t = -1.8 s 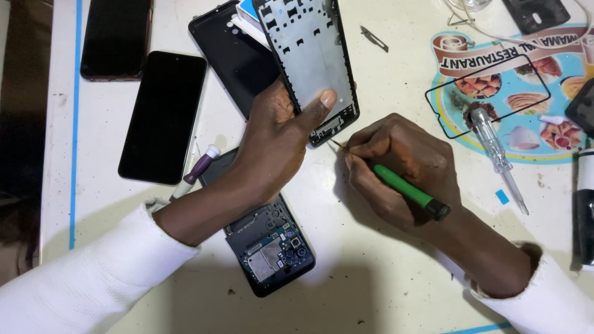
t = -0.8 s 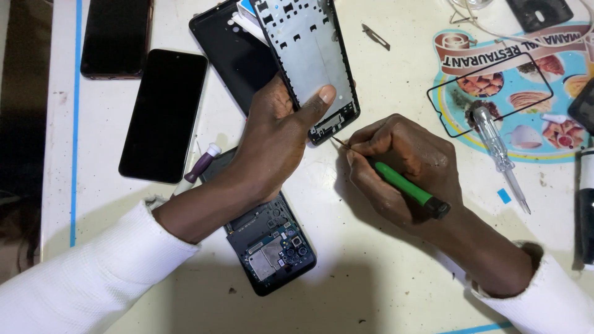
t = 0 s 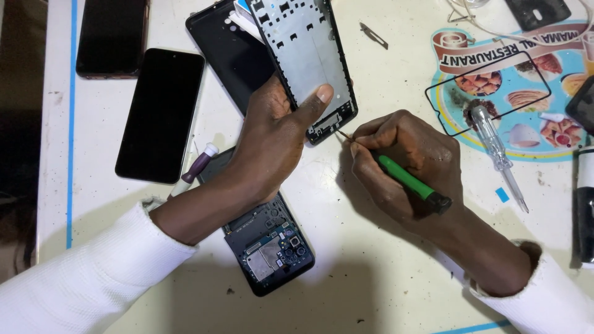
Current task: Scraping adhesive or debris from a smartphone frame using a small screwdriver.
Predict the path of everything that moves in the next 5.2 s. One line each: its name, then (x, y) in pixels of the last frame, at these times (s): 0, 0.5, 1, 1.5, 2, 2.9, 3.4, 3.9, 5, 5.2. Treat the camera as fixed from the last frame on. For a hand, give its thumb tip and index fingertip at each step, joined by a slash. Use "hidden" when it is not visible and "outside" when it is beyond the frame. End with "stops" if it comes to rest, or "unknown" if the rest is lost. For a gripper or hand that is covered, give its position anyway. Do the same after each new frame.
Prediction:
smartphone frame with silver metal plate: (304, 56) (304, 56) (303, 55) (305, 56) (308, 55) (347, 97) (364, 118) (360, 127) stops
green and black screwdriver: (399, 173) (403, 168) (403, 168) (411, 155) (379, 186) (406, 213) (382, 212) (384, 205) (394, 204) (387, 210)
left hand: (328, 88)/(329, 53) (329, 87)/(329, 53) (327, 88)/(329, 53) (328, 89)/(329, 51) (331, 88)/(335, 57) (289, 33)/(357, 112) (293, 54)/(338, 50) (292, 62)/(296, 42) (290, 58)/(298, 43) (296, 69)/(299, 42)
right hand: (360, 142)/(367, 148) (368, 139)/(375, 145) (371, 138)/(378, 144) (374, 124)/(383, 127) (339, 156)/(356, 162) (341, 176)/(354, 179) (321, 188)/(325, 182) (323, 185)/(327, 176) (325, 198)/(336, 190) (313, 195)/(327, 195)

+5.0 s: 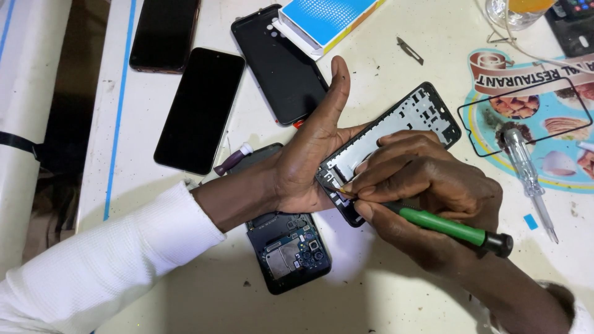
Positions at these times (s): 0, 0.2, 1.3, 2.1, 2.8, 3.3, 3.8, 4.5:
smartphone frame with silver metal plate: (390, 146) (393, 143) (394, 144) (392, 133) (388, 132) (386, 133) (388, 134) (391, 136)
green and black screwdriver: (425, 220) (418, 225) (423, 229) (426, 206) (416, 215) (418, 213) (419, 223) (429, 220)
left hand: (336, 70)/(338, 54) (340, 80)/(339, 54) (354, 96)/(345, 60) (340, 81)/(355, 83) (337, 74)/(329, 66) (331, 70)/(359, 85) (337, 80)/(324, 57) (332, 73)/(343, 69)
right hand: (356, 207)/(367, 200) (344, 202)/(358, 203) (349, 211)/(361, 207) (364, 169)/(379, 170) (354, 174)/(373, 182) (360, 174)/(374, 175) (357, 184)/(375, 188) (365, 184)/(385, 181)

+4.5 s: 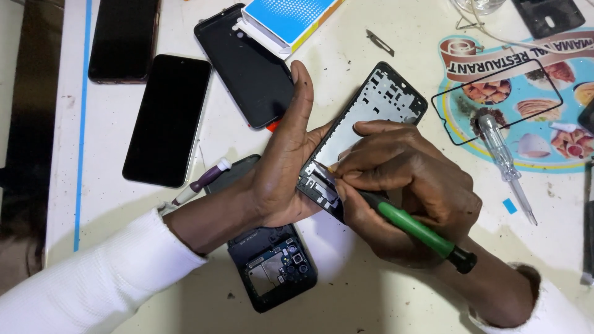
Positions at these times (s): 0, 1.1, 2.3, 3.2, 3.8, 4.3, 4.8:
smartphone frame with silver metal plate: (363, 133) (369, 148) (357, 102) (344, 77) (387, 99) (362, 88) (366, 91)
green and black screwdriver: (401, 220) (488, 178) (510, 167) (398, 192) (498, 135) (465, 166) (435, 155)
left hand: (291, 75)/(311, 67) (303, 74)/(418, 148) (345, 101)/(360, 76) (333, 88)/(350, 62) (359, 145)/(348, 76) (351, 110)/(346, 99) (355, 111)/(361, 101)
right hand: (335, 187)/(355, 183) (433, 118)/(454, 100) (462, 105)/(478, 78) (351, 161)/(357, 163) (458, 93)/(449, 99) (423, 135)/(417, 125) (398, 135)/(403, 133)

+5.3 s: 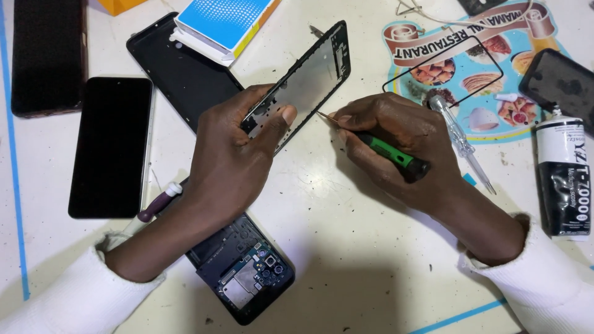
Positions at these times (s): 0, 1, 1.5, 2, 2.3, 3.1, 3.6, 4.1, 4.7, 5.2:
green and black screwdriver: (381, 148) (381, 147) (388, 133) (390, 130) (384, 136) (380, 139) (375, 144) (381, 141) (376, 146) (412, 112)
left hand: (294, 106)/(273, 136) (293, 107)/(285, 129) (291, 107)/(282, 128) (290, 109)/(290, 106) (292, 109)/(292, 113) (294, 115)/(301, 123) (293, 114)/(298, 120) (292, 115)/(293, 126) (293, 115)/(287, 137) (293, 111)/(298, 108)
right hand: (347, 135)/(345, 128) (350, 136)/(349, 127) (357, 114)/(357, 113) (357, 115)/(354, 108) (354, 121)/(351, 116) (347, 120)/(351, 119) (341, 122)/(346, 118) (350, 116)/(355, 119) (344, 121)/(349, 118) (388, 86)/(371, 77)

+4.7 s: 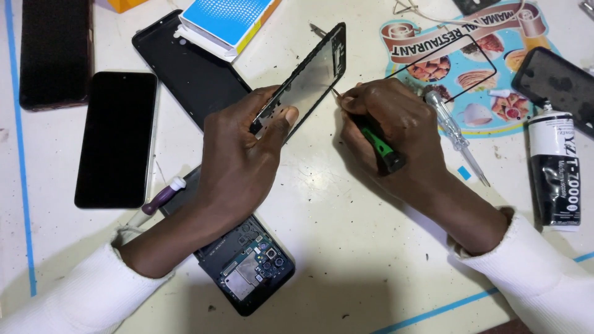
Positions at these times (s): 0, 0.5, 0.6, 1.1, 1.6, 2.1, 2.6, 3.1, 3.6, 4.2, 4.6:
green and black screwdriver: (373, 137) (407, 104) (401, 101) (423, 86) (410, 102) (406, 102) (396, 114) (384, 129) (376, 137) stops
left hand: (293, 106)/(287, 128) (293, 102)/(298, 100) (294, 102)/(298, 105) (298, 108)/(306, 101) (300, 111)/(299, 100) (297, 108)/(296, 123) (298, 110)/(300, 123) (299, 111)/(300, 120) (297, 112)/(304, 115) (297, 112)/(297, 123) (295, 110)/(299, 122)
right hand: (342, 113)/(347, 110) (384, 78)/(368, 70) (377, 76)/(362, 70) (380, 73)/(372, 41) (367, 92)/(388, 94) (362, 95)/(377, 100) (356, 106)/(365, 108) (352, 106)/(370, 119) (345, 112)/(357, 117) (352, 108)/(356, 113) (350, 107)/(356, 114)

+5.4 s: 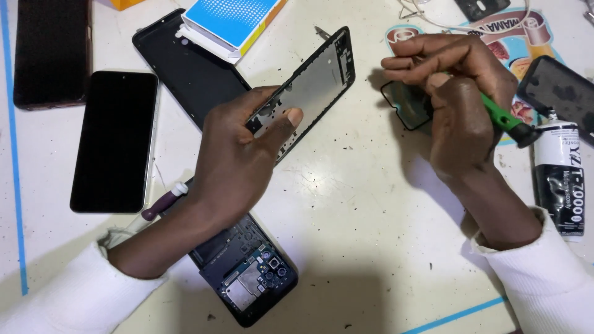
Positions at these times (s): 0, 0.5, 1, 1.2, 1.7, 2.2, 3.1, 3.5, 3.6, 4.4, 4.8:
smartphone frame with silver metal plate: (305, 95) (322, 63) (336, 44) (330, 42) (340, 46) (338, 45) (332, 44) (328, 47) (328, 47) (314, 52) (325, 54)
green and black screwdriver: (487, 107) (528, 107) (443, 104) (419, 115) (413, 125) (400, 135) (379, 147) (383, 145) (382, 149) (410, 127) (407, 131)
left hand: (300, 107)/(306, 103) (315, 120)/(309, 82) (331, 61)/(329, 21) (324, 59)/(322, 13) (326, 64)/(323, 25) (325, 69)/(321, 23) (324, 60)/(316, 33) (324, 63)/(317, 36) (323, 64)/(313, 37) (331, 70)/(303, 16) (337, 74)/(302, 20)
right hand: (441, 74)/(409, 72) (470, 68)/(438, 75) (405, 67)/(386, 96) (373, 98)/(368, 107) (365, 108)/(374, 104) (357, 118)/(365, 118) (343, 139)/(338, 134) (344, 137)/(345, 129) (342, 138)/(344, 134) (366, 108)/(377, 111) (363, 113)/(375, 117)

